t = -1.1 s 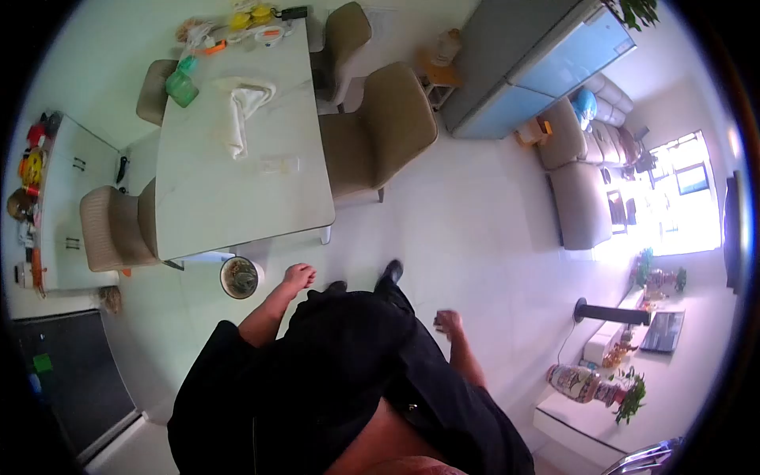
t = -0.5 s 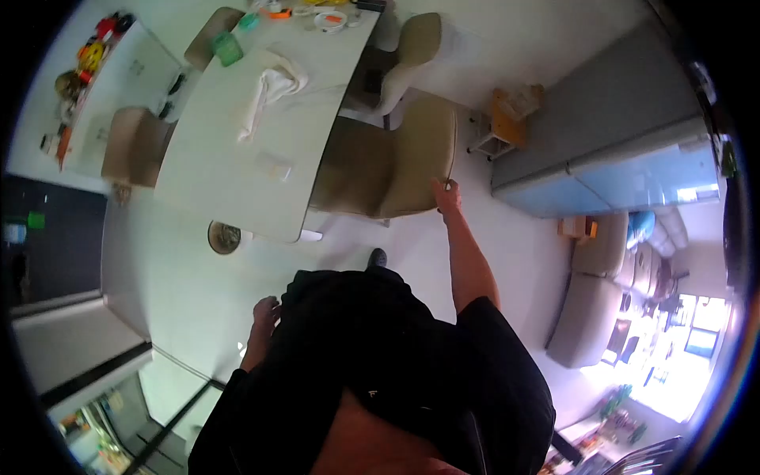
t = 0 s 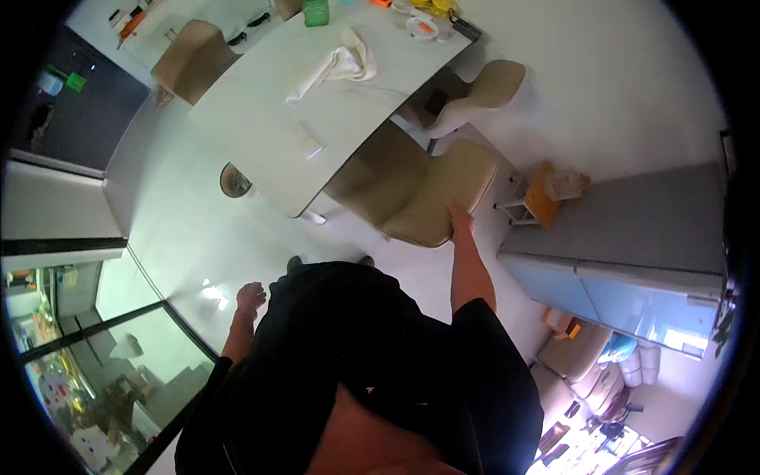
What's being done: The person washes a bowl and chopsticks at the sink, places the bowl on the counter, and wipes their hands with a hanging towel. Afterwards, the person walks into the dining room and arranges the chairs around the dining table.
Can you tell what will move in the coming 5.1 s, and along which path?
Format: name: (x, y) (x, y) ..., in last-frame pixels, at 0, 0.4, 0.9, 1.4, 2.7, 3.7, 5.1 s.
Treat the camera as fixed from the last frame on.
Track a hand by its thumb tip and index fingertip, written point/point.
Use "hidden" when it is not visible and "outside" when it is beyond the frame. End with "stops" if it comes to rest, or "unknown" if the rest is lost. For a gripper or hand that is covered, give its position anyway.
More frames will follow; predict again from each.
beige upholstered dining chair: (416, 190) (414, 190) (401, 190) (382, 199) hidden (362, 197) (428, 248)
left hand: (258, 283)/(260, 282) (278, 284)/(276, 280) (258, 295)/(261, 295) (234, 286)/(238, 286) (188, 316)/(193, 316) (164, 268)/(166, 269) (232, 254)/(235, 256)
right hand: (448, 205)/(459, 213) (445, 206)/(462, 211) (449, 205)/(458, 212) (433, 225)/(437, 234) (213, 218)/(217, 212) (322, 318)/(326, 324) (484, 292)/(492, 305)

